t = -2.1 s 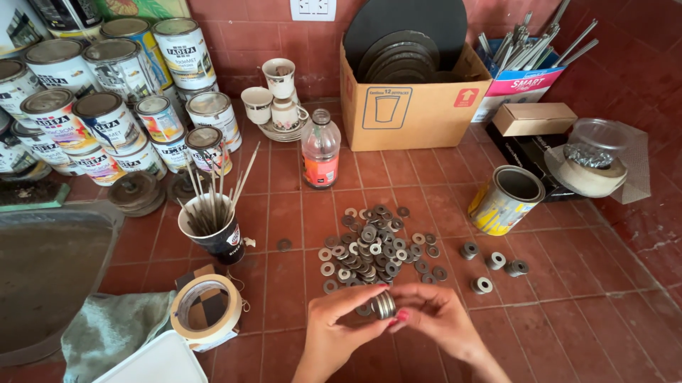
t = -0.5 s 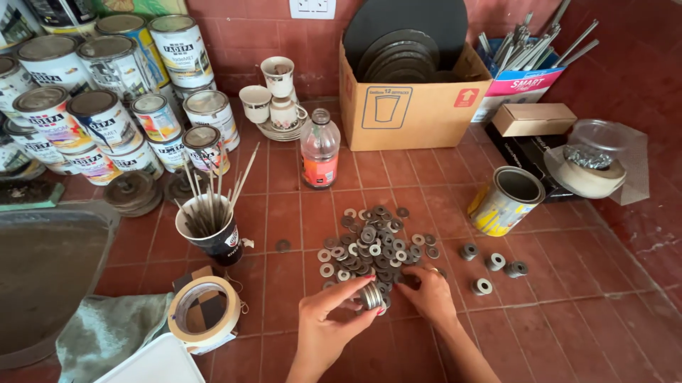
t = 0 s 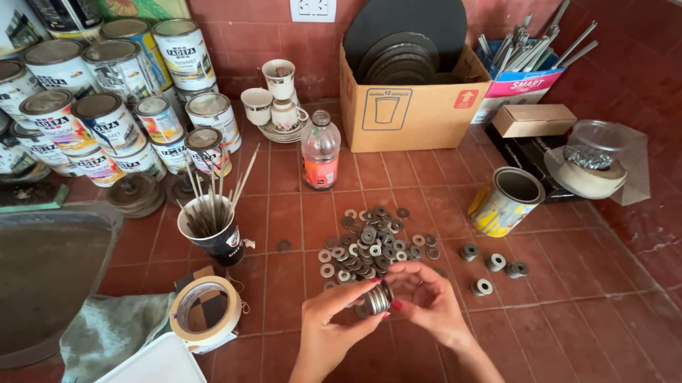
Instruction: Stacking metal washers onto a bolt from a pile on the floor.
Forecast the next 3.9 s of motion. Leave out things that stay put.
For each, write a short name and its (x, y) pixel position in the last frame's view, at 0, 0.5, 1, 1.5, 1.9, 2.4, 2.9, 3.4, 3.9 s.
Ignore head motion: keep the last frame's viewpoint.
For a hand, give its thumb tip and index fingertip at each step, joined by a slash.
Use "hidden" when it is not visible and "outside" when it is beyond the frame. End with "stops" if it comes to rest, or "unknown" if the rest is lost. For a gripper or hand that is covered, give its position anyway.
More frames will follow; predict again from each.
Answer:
left hand: (386, 314)/(378, 281) (386, 312)/(378, 284) (387, 316)/(379, 290) (393, 324)/(388, 291) (394, 323)/(392, 292) (387, 317)/(383, 288) (384, 313)/(377, 283) (386, 304)/(376, 277) (384, 304)/(374, 277)
right hand: (393, 304)/(390, 271) (392, 311)/(389, 277) (393, 324)/(375, 297) (383, 326)/(371, 303) (378, 326)/(369, 308) (428, 249)/(422, 236) (420, 247)/(419, 232) (405, 261)/(396, 246) (385, 301)/(376, 276)

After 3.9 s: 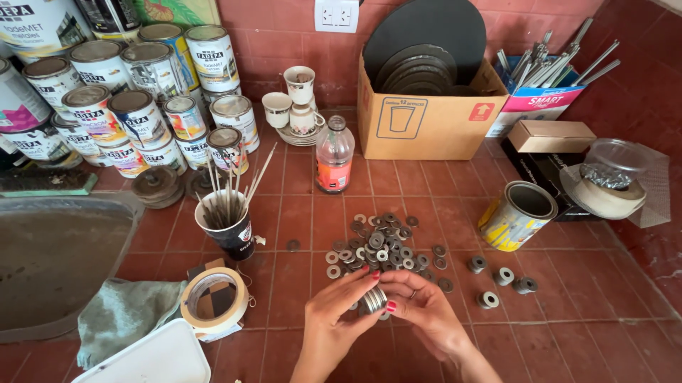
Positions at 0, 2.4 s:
stack of metal washers: (374, 300) (430, 290)
left hand: (386, 306)/(377, 278) (442, 300)/(436, 270)
right hand: (387, 305)/(380, 279) (539, 376)/(537, 343)

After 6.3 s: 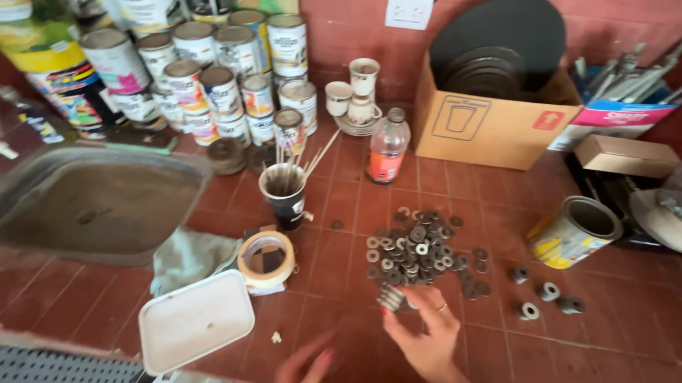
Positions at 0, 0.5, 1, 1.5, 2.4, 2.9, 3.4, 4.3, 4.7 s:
stack of metal washers: (390, 298) (373, 290) (362, 292) (329, 275) (358, 253) (413, 277) (436, 295) (414, 277) (414, 272)
dark metal washer: (337, 224) (337, 224) (337, 224) (337, 224) (370, 250) hidden hidden hidden hidden
left hand: (345, 344)/(342, 316) (385, 303)/(380, 276) (368, 304)/(373, 295) (339, 287)/(336, 268) (366, 265)/(363, 244) (416, 290)/(418, 267) (440, 306)/(445, 295) (425, 290)/(422, 269) (426, 286)/(423, 265)
right hand: (389, 304)/(397, 290) (378, 305)/(384, 288) (353, 306)/(348, 279) (345, 226)/(350, 219) (377, 259)/(376, 251) (424, 292)/(429, 262) (436, 309)/(433, 280) (444, 240)/(444, 226) (448, 242)/(442, 227)

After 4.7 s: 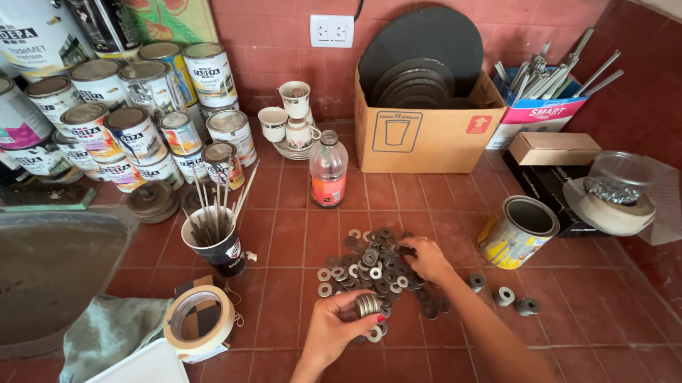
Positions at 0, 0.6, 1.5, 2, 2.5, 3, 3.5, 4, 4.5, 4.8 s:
stack of metal washers: (368, 305) (380, 311) (382, 316) (371, 313) (367, 308) (375, 317) (404, 354) (517, 344) (517, 339) (517, 337)
left hand: (381, 320)/(376, 296) (390, 325)/(393, 300) (393, 331)/(392, 307) (384, 328)/(381, 302) (380, 321)/(378, 297) (383, 332)/(386, 304) (400, 353)/(400, 343) (374, 344)/(374, 324) (357, 330)/(356, 312) (355, 333)/(354, 316)
right hand: (407, 259)/(399, 244) (395, 332)/(398, 296) (428, 263)/(423, 248) (398, 258)/(395, 252) (394, 298)/(394, 272) (389, 340)/(382, 303) (397, 369)/(384, 346) (511, 359)/(506, 347) (517, 344)/(512, 337) (517, 345)/(512, 337)

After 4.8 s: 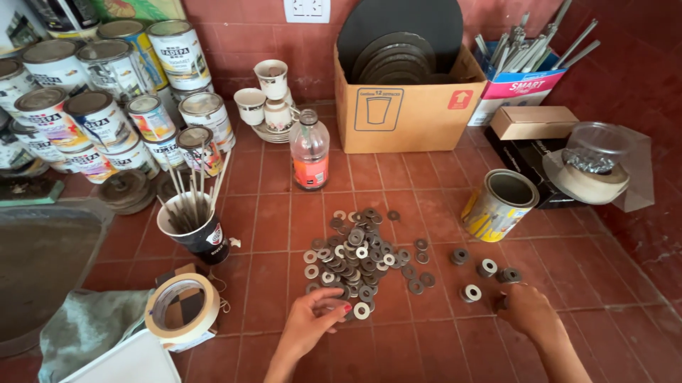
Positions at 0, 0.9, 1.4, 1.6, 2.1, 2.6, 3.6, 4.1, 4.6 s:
stack of metal washers: hidden hidden hidden hidden hidden (370, 246) (381, 240) (372, 235) (386, 247)
left hand: (347, 309)/(344, 293) (341, 307)/(336, 294) (346, 323)/(341, 309) (350, 320)/(346, 306) (361, 309)/(363, 300) (373, 255)/(372, 235) (388, 254)/(385, 229) (383, 248)/(374, 222) (391, 262)/(386, 232)
right hand: (502, 311)/(497, 304) (404, 292)/(397, 278) (372, 273)/(372, 263) (375, 272)/(375, 266) (377, 287)/(377, 274) (388, 262)/(386, 241) (379, 256)/(376, 245) (395, 247)/(397, 233) (397, 257)/(404, 238)

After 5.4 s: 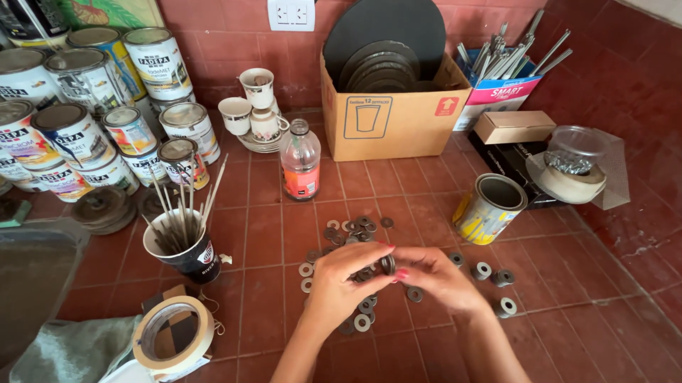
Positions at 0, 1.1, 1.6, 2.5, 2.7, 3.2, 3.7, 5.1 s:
stack of metal washers: (388, 265) (379, 260) (386, 261) (392, 277) (386, 273) (382, 266) (376, 261) (370, 258)
left hand: (396, 279)/(392, 248) (391, 274)/(385, 244) (396, 276)/(388, 243) (403, 289)/(402, 263) (398, 285)/(394, 257) (395, 277)/(389, 250) (388, 275)/(381, 246) (381, 271)/(374, 241)
right hand: (399, 273)/(385, 252) (407, 254)/(409, 247) (402, 270)/(396, 258) (403, 284)/(397, 257) (416, 242)/(412, 229) (391, 271)/(386, 254) (385, 255)/(389, 240) (416, 255)/(418, 248)

